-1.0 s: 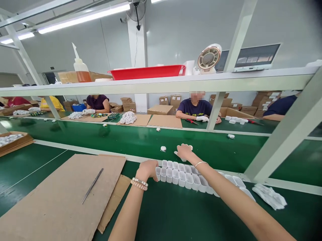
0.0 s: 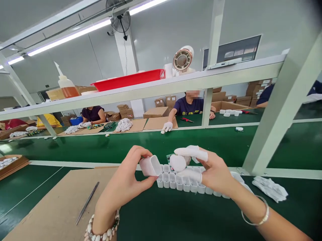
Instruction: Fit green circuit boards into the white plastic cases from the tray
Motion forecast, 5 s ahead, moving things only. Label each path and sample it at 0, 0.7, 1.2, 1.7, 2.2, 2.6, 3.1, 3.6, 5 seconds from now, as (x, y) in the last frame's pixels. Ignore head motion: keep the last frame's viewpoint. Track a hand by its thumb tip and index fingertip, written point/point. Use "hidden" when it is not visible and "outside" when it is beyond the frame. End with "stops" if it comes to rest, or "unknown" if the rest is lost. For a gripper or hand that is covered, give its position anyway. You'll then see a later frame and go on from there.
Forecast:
white plastic case: (150, 166) (172, 168) (171, 169) (170, 169) (167, 169) (171, 175) (177, 183) (183, 182) (181, 174)
green circuit board with white cap: (177, 162) (185, 170) (181, 171) (180, 172) (173, 169) (176, 175) (182, 185) (185, 183) (177, 174)
left hand: (153, 174)/(153, 159) (164, 162)/(168, 160) (167, 160)/(169, 162) (166, 160)/(169, 162) (165, 161)/(169, 160) (171, 173)/(177, 170) (179, 184)/(183, 180) (173, 182)/(183, 177) (176, 172)/(175, 172)
right hand: (179, 173)/(174, 154) (183, 180)/(178, 160) (180, 181)/(178, 161) (182, 179)/(179, 162) (180, 181)/(175, 157) (183, 175)/(172, 158) (190, 191)/(176, 188) (182, 185)/(169, 152) (180, 181)/(176, 167)

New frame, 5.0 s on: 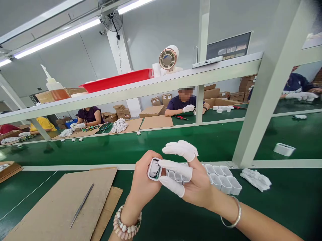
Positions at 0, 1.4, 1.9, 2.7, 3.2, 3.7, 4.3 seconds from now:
white plastic case: (154, 169) (155, 172) (141, 154) (164, 149) (182, 148) stops
green circuit board with white cap: (155, 170) (156, 173) (142, 152) hidden hidden hidden hidden
left hand: (163, 169)/(161, 169) (167, 175)/(164, 175) (147, 163)/(146, 152) (152, 159)/(147, 150) (147, 175)/(146, 180) stops
right hand: (164, 177)/(159, 164) (159, 186)/(152, 170) (157, 196)/(149, 189) (168, 228)/(164, 233) (166, 225)/(162, 238) (166, 225)/(161, 236) (165, 228)/(159, 239)

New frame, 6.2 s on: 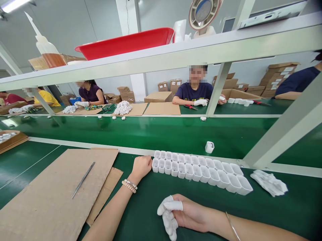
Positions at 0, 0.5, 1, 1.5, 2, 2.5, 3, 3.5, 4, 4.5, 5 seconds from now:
pair of white plastic cases: (156, 161) (156, 161) (156, 161) (156, 161) (156, 161) (156, 161) (156, 161) (156, 161) (156, 160) (154, 158) (149, 154)
left hand: (148, 160)/(148, 165) (147, 160)/(147, 165) (148, 159)/(147, 165) (149, 157)/(148, 164) (150, 156)/(148, 163) (150, 154)/(151, 152) (151, 155)/(153, 154) (159, 174)/(153, 144) (159, 175)/(156, 146) (159, 172)/(154, 145) (155, 163)/(148, 143)

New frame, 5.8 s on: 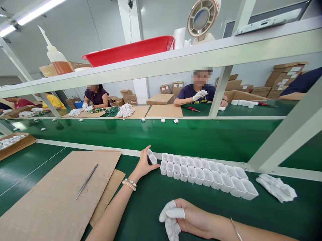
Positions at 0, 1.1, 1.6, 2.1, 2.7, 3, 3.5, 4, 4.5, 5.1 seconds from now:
pair of white plastic cases: (152, 157) (152, 158) (152, 158) (151, 158) (151, 155) (149, 154) (148, 153) (146, 153) (148, 154) (148, 155)
left hand: (159, 165)/(151, 146) (159, 166)/(155, 157) (159, 166)/(155, 157) (158, 166)/(154, 154) (156, 162)/(149, 146) (156, 160)/(145, 144) (154, 158)/(143, 143) (151, 157)/(143, 145) (154, 160)/(144, 146) (155, 164)/(145, 145)

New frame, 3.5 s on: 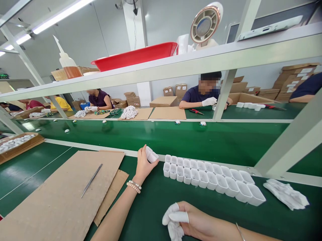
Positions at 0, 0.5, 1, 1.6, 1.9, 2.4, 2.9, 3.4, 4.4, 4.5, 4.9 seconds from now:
left hand: (157, 159)/(147, 145) (154, 159)/(147, 146) (157, 161)/(148, 147) (158, 166)/(149, 147) (157, 164)/(149, 147) (154, 162)/(148, 146) (151, 162)/(150, 146) (152, 162)/(150, 145) (154, 163)/(151, 147) (155, 162)/(149, 147) (155, 158)/(144, 145)

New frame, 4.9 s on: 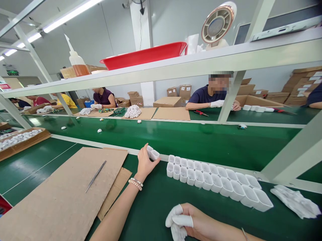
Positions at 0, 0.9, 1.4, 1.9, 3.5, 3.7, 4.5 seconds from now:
left hand: (159, 158)/(148, 144) (154, 157)/(144, 147) (155, 158)/(146, 146) (156, 158)/(146, 146) (162, 165)/(154, 146) stops

